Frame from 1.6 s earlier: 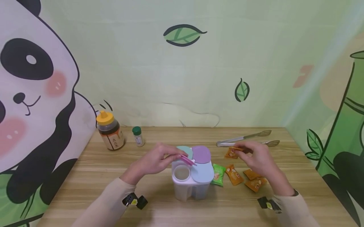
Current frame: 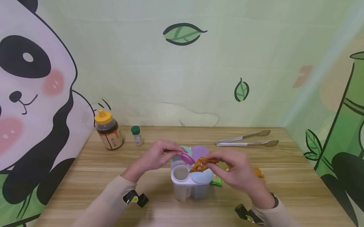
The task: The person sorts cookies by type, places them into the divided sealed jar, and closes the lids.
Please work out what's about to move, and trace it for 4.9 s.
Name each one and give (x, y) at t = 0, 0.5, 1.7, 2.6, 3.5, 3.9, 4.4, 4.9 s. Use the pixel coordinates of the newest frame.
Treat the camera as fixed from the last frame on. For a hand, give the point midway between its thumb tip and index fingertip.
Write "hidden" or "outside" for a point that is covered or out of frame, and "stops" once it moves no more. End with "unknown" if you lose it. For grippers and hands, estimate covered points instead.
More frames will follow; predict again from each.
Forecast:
orange cookie packet: (200, 165) (189, 168) (178, 177) hidden (181, 178) stops
right hand: (202, 159) (191, 162) (178, 173) (181, 176) (187, 173) (198, 166) (207, 160) (214, 156)

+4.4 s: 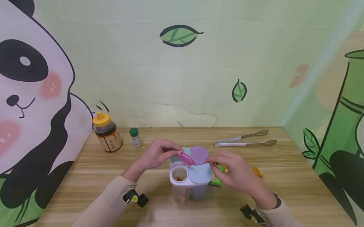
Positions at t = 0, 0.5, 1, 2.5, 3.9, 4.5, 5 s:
right hand: (205, 161) (212, 156) (218, 155) (225, 161) (224, 168) stops

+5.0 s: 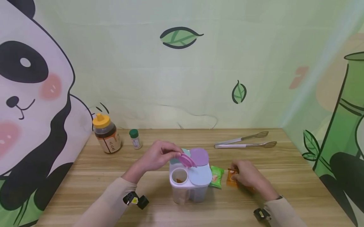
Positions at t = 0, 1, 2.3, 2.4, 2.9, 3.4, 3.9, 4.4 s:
orange cookie packet: (233, 178) (235, 177) (236, 171) (235, 171) (232, 169) (224, 167) (218, 169) (211, 170)
right hand: (226, 170) (230, 169) (232, 162) (232, 161) (229, 161) (225, 160) (219, 161) (214, 161)

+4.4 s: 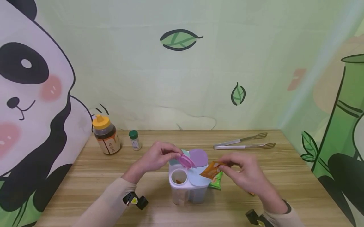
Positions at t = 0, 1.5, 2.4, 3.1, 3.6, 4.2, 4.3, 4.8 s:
orange cookie packet: (211, 170) (186, 173) (180, 179) stops
right hand: (213, 162) (191, 165) (182, 175) (181, 178) (182, 182) (183, 182) (182, 180) (180, 179)

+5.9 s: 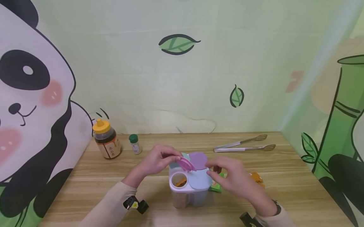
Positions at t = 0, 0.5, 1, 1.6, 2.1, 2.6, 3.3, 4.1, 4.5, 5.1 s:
orange cookie packet: (255, 177) (255, 177) (255, 177) (255, 177) (255, 177) (255, 177) (255, 177) (249, 179) (248, 175) (247, 175)
right hand: (202, 166) (212, 164) (221, 163) (230, 164) (234, 164) (237, 166) (241, 171) (243, 170) (243, 171) (242, 174)

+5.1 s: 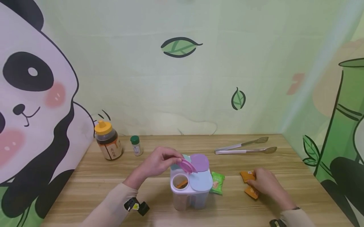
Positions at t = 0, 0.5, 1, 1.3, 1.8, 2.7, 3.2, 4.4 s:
orange cookie packet: (249, 177) (248, 176) (247, 176) (247, 177) (248, 177) (246, 174) (242, 170) (237, 168)
right hand: (243, 176) (244, 175) (243, 170) (243, 174) (245, 174) (242, 171) (238, 166) (233, 164)

